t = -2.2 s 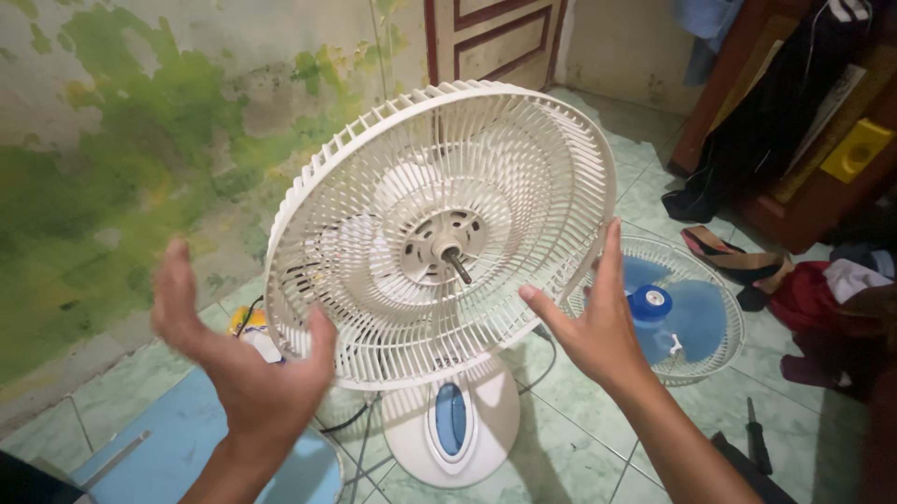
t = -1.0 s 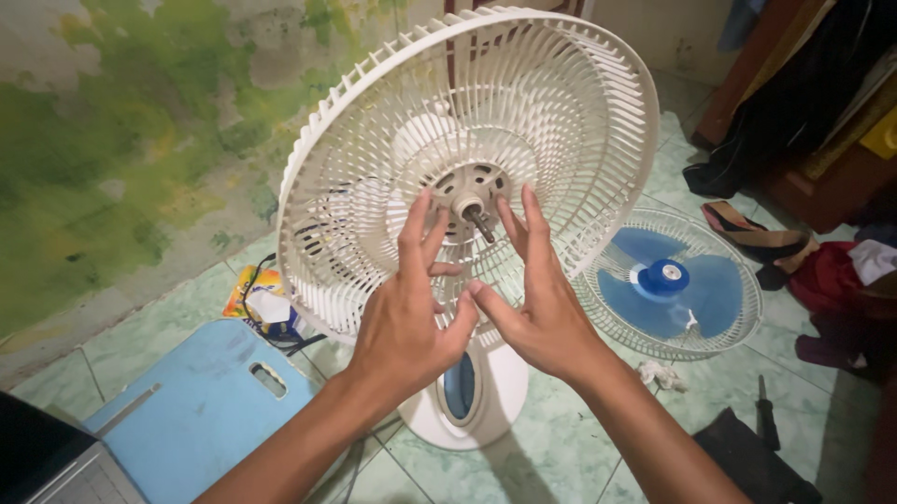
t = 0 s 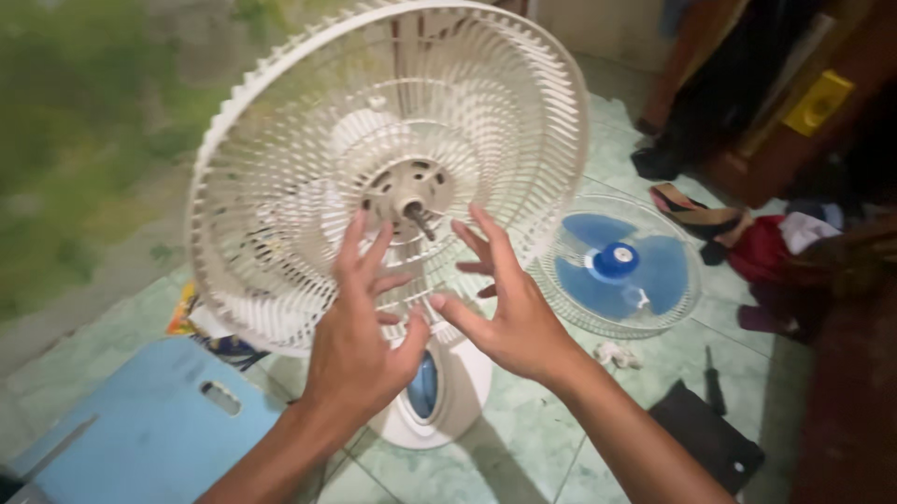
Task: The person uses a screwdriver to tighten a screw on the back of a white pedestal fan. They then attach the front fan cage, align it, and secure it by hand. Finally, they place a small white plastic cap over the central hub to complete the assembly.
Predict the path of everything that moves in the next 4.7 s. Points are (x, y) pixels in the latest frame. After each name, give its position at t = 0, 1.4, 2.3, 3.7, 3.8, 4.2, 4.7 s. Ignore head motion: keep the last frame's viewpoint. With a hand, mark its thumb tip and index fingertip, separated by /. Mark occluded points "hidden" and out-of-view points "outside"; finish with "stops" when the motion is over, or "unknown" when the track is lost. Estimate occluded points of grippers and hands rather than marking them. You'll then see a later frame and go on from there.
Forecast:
white plastic lock nut: (643, 298) hidden (653, 281) (434, 210) (422, 201) (413, 191) (414, 184)
left hand: (422, 315)/(366, 232) (648, 344)/(650, 322) (606, 291)/(621, 285) (405, 240)/(455, 237) (411, 233)/(468, 228) (411, 226)/(452, 218) (404, 219)/(455, 213)
right hand: (440, 304)/(474, 211) (683, 360)/(672, 363) (656, 287)/(642, 276) (443, 251)/(473, 207) (436, 245)/(468, 202) (428, 235)/(461, 200) (426, 227)/(466, 213)

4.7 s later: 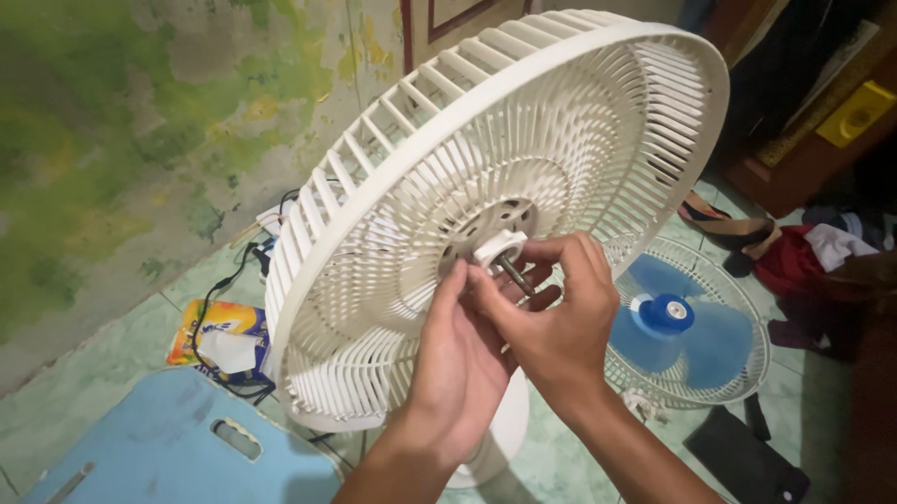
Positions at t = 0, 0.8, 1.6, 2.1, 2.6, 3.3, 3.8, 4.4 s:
left hand: (452, 265)/(508, 255) (463, 261)/(529, 258) (449, 256)/(520, 257) (464, 251)/(526, 262) (464, 254)/(532, 262) (460, 251)/(519, 250) (448, 252)/(505, 266) (465, 259)/(504, 272)
right hand: (477, 274)/(525, 259) (479, 273)/(524, 264) (511, 313)/(523, 240) (502, 320)/(522, 231) (504, 329)/(523, 233) (499, 334)/(520, 235) (495, 335)/(518, 240) (502, 332)/(531, 241)

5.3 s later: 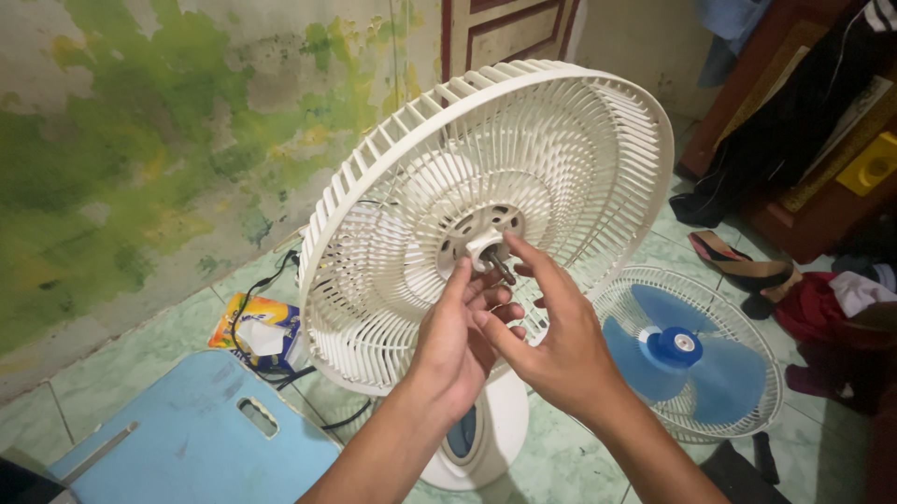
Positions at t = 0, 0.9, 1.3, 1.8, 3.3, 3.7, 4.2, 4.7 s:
left hand: (460, 259)/(501, 275) (458, 267)/(500, 284) (453, 264)/(504, 274) (451, 272)/(491, 275) (472, 285)/(490, 278) stops

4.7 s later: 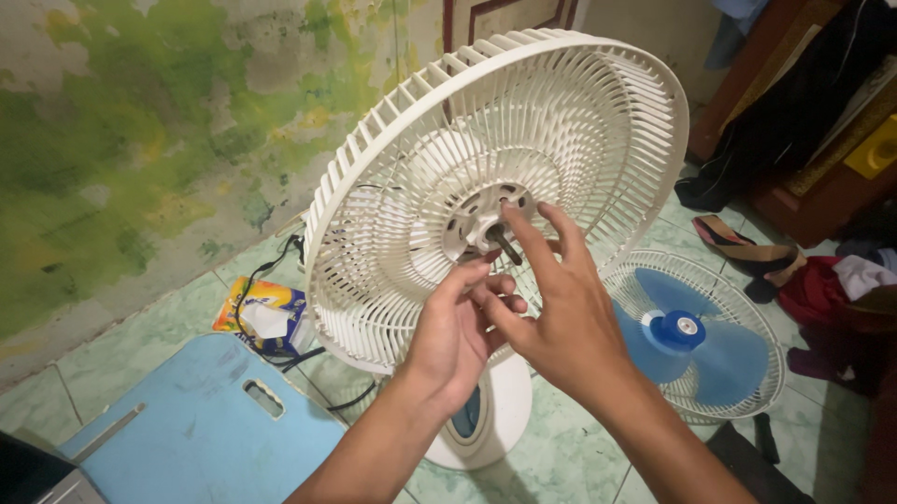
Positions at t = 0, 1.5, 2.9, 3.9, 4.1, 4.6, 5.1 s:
left hand: (479, 264)/(500, 256) (478, 265)/(503, 256) (477, 273)/(496, 257) (468, 269)/(490, 255) (468, 271)/(485, 256) (466, 271)/(486, 245) (476, 279)/(471, 232)
right hand: (487, 301)/(514, 205) (485, 297)/(533, 196) (485, 302)/(527, 209) (485, 306)/(514, 207) (481, 307)/(521, 215) (475, 300)/(521, 206) (480, 298)/(513, 204)

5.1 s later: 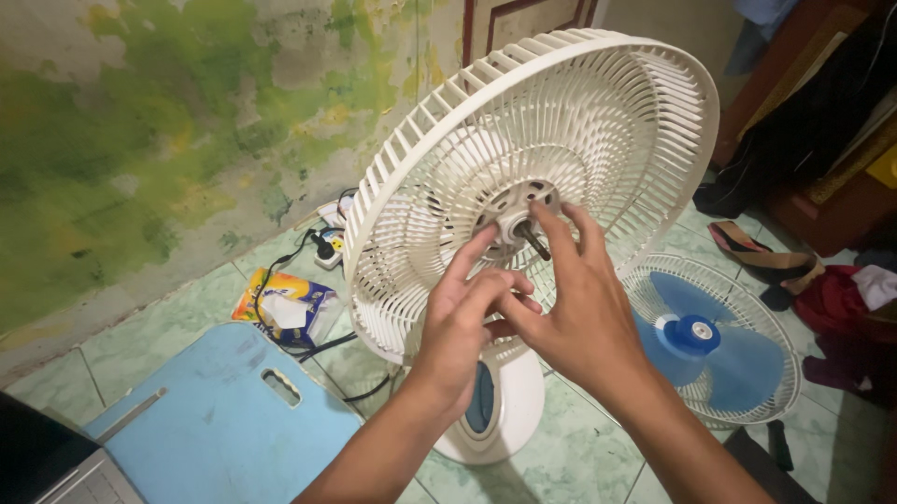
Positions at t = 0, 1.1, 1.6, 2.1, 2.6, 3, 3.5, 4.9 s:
white plastic lock nut: (516, 227) (523, 224) stops
left hand: (501, 277)/(494, 231) (549, 301)/(498, 214) (529, 338)/(474, 238) (531, 310)/(483, 217) (517, 318)/(466, 226) (520, 317)/(473, 224) (521, 316)/(472, 226) (525, 310)/(467, 219)
right hand: (504, 296)/(539, 204) (514, 283)/(554, 199) (502, 242)/(545, 209) (516, 226)/(545, 242) (507, 234)/(548, 230) (513, 230)/(536, 246) (507, 238)/(552, 222) (508, 243)/(549, 220)

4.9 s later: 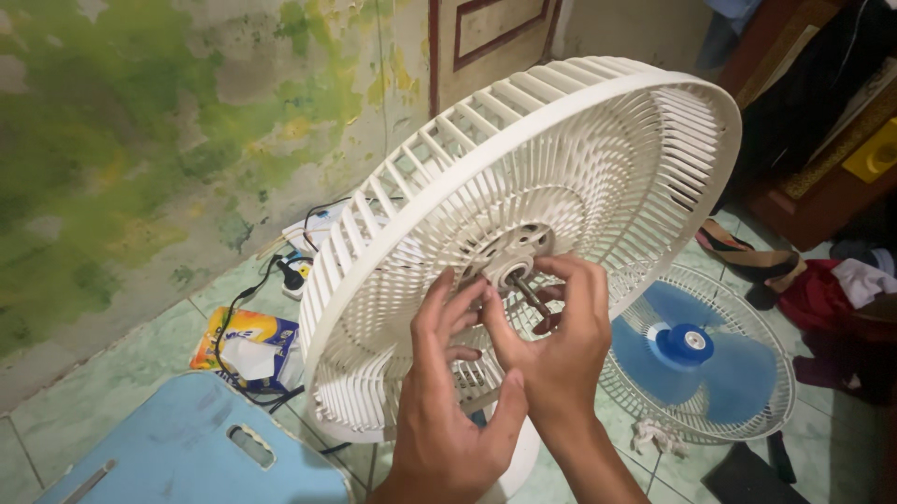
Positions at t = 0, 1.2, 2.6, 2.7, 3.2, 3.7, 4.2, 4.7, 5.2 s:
left hand: (516, 377)/(442, 274) (519, 377)/(450, 268) (518, 373)/(455, 268) (519, 372)/(455, 268) (527, 374)/(459, 265) (529, 374)/(464, 264) (538, 380)/(476, 267) (544, 380)/(480, 265) (555, 379)/(495, 259)
right hand: (491, 291)/(536, 264) (493, 285)/(530, 274) (488, 287)/(523, 279) (488, 287)/(522, 279) (490, 288)/(524, 277) (490, 289)/(526, 280) (489, 290)/(522, 283) (491, 298)/(521, 283) (488, 311)/(510, 293)

